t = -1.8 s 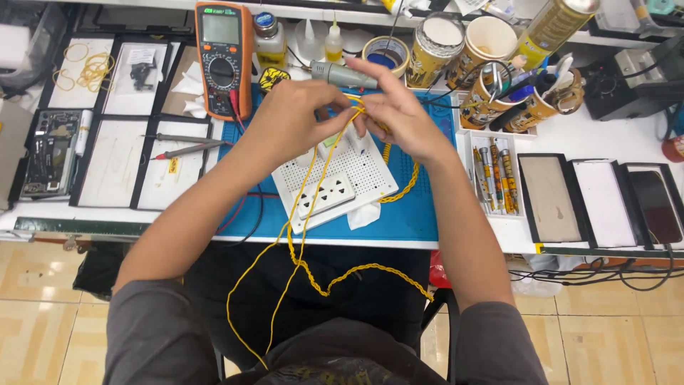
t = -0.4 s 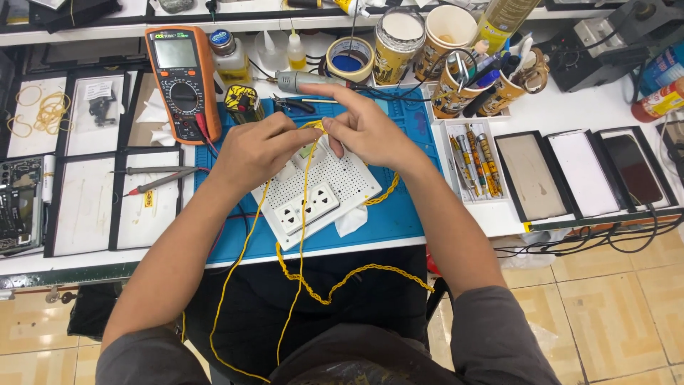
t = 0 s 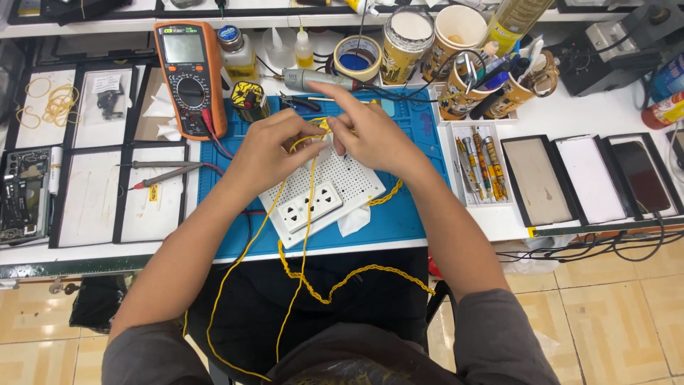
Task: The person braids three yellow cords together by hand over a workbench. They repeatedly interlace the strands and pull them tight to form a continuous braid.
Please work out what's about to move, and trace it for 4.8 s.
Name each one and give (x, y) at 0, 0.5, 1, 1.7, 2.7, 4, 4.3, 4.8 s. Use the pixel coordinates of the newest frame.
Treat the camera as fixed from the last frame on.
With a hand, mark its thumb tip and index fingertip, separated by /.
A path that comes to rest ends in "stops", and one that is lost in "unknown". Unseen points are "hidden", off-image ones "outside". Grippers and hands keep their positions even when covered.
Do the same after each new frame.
yellow braided cords: (321, 135) (319, 125) (308, 124) (319, 135) (327, 122) (337, 123) (334, 119) (318, 130)
left hand: (320, 145)/(322, 134) (318, 131)/(305, 134) (304, 128)/(305, 122) (318, 140)/(323, 135) (328, 152)/(317, 158) (345, 183)/(346, 178) (327, 175)/(324, 167) (313, 145)/(310, 143)
right hand: (333, 123)/(309, 84) (328, 115)/(316, 72) (330, 117)/(312, 70) (329, 107)/(322, 65) (329, 110)/(321, 62) (332, 95)/(330, 53) (332, 97)/(328, 56) (321, 119)/(304, 82)

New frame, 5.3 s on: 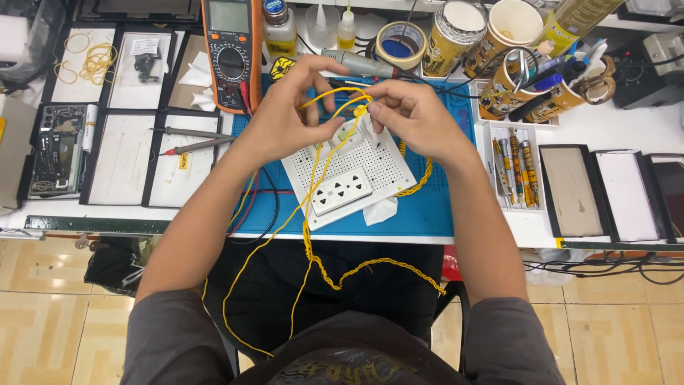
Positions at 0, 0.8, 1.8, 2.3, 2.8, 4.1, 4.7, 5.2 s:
yellow braided cords: (361, 108) (353, 111) (353, 111) (348, 114) (355, 112) (356, 109) (354, 112) (353, 114)
left hand: (343, 125)/(345, 76) (333, 116)/(345, 106) (340, 121)/(350, 121) (352, 125)/(348, 123) (351, 134)/(353, 135) (351, 128)/(356, 131) outside outside
right hand: (371, 108)/(361, 99) (364, 114)/(353, 103) (361, 108)/(351, 109) (353, 112)/(347, 110) (360, 110)/(351, 111) (363, 110)/(356, 108) stops

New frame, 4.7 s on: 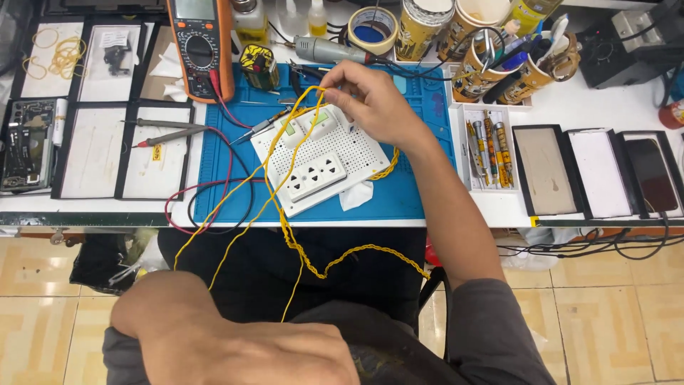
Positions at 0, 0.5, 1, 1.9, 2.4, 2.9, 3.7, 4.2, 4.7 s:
yellow braided cords: (320, 94) (319, 96) (321, 98) (314, 134) (323, 134) (355, 73) (322, 115) (325, 113) (330, 103)
left hand: (271, 350)/(307, 341) outside/(333, 377) (310, 145)/(303, 124) (314, 160)/(309, 142) (353, 279)/(337, 230) (404, 354)/(405, 310) (327, 124)/(317, 98) (297, 81)/(291, 77) (298, 79)/(303, 78)
right hand: (326, 93)/(322, 91) (327, 95)/(322, 93) (328, 95)/(326, 94) (324, 128)/(317, 127) (323, 115)/(317, 120) (360, 47)/(349, 54) (322, 95)/(321, 92) (320, 103)/(323, 103) (327, 89)/(325, 88)

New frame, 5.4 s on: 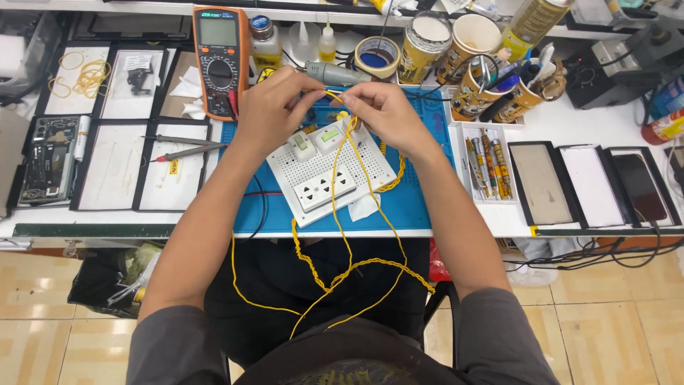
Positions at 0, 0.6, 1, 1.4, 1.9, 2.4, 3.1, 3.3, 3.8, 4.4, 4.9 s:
yellow braided cords: (351, 120) (359, 125) (366, 123) (363, 123) (360, 123) (361, 120) (361, 125) (360, 125) (359, 125) (362, 131) (362, 119)
left hand: (319, 90)/(320, 91) (320, 105)/(331, 100) (311, 99)/(331, 101) (307, 95)/(330, 98) (314, 102)/(328, 104) (321, 108)/(334, 106) (327, 106)/(336, 121) (329, 107)/(337, 115) (327, 107)/(338, 115) (325, 102)/(332, 110) (328, 104)/(331, 108)
right hand: (343, 97)/(335, 107) (344, 105)/(336, 119) (350, 94)/(345, 114) (346, 97)/(343, 116) (347, 91)/(342, 108) (350, 89)/(344, 105) (346, 93)/(342, 110) (346, 92)/(342, 110) (344, 93)/(343, 109) (341, 101)/(338, 114) (350, 84)/(347, 98)

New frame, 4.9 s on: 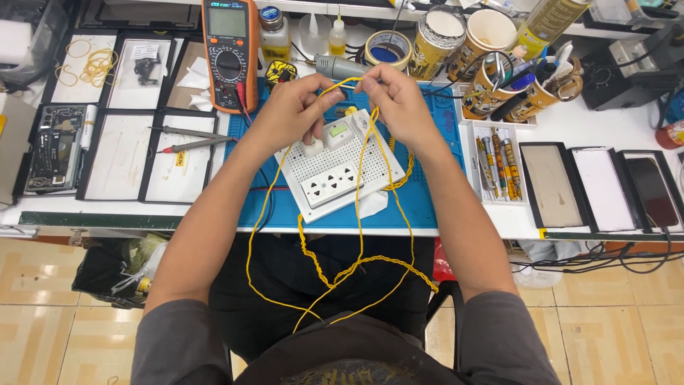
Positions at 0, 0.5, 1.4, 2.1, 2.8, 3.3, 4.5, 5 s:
yellow braided cords: (374, 114) (379, 106) (382, 104) (359, 122) (349, 114) stops
left hand: (340, 98)/(342, 102) (341, 110)/(345, 124) (324, 86)/(349, 121) (351, 129)/(354, 101) (330, 120)/(350, 97) (342, 110)/(331, 116) (340, 124)/(340, 120) (341, 116)/(342, 115)
right hand: (363, 78)/(359, 92) (372, 70)/(364, 83) (378, 63)/(371, 81) (350, 92)/(355, 96) (351, 93)/(349, 91) (350, 94)/(350, 86) (348, 109)/(348, 88) (351, 101)/(350, 80)

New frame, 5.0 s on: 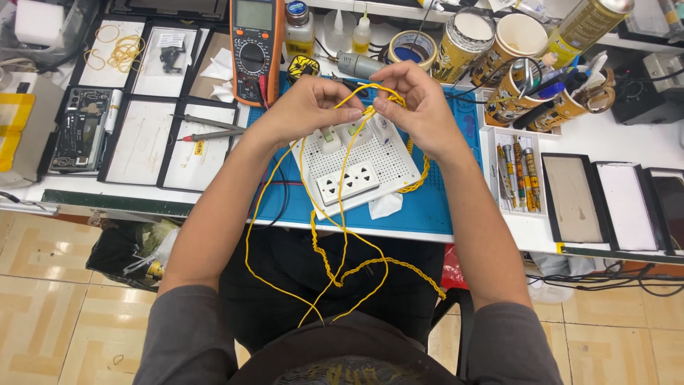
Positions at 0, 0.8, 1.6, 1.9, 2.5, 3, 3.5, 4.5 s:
yellow braided cords: (370, 111) (371, 110) (371, 112) (372, 111) (387, 101) (377, 107) (384, 102) (372, 117)
left hand: (361, 115)/(363, 114) (363, 109)/(357, 99) (365, 143)/(355, 133) (367, 144)/(354, 133) (360, 103)/(371, 95) (365, 109)/(378, 99) (372, 110)/(379, 114) (370, 117)/(369, 118)
right hand: (374, 100)/(374, 79) (382, 90)/(383, 63) (386, 80)/(387, 63) (388, 82)/(386, 68) (394, 80)/(381, 72) (381, 87)/(374, 78) (386, 83)/(380, 76) (372, 95)/(368, 86)

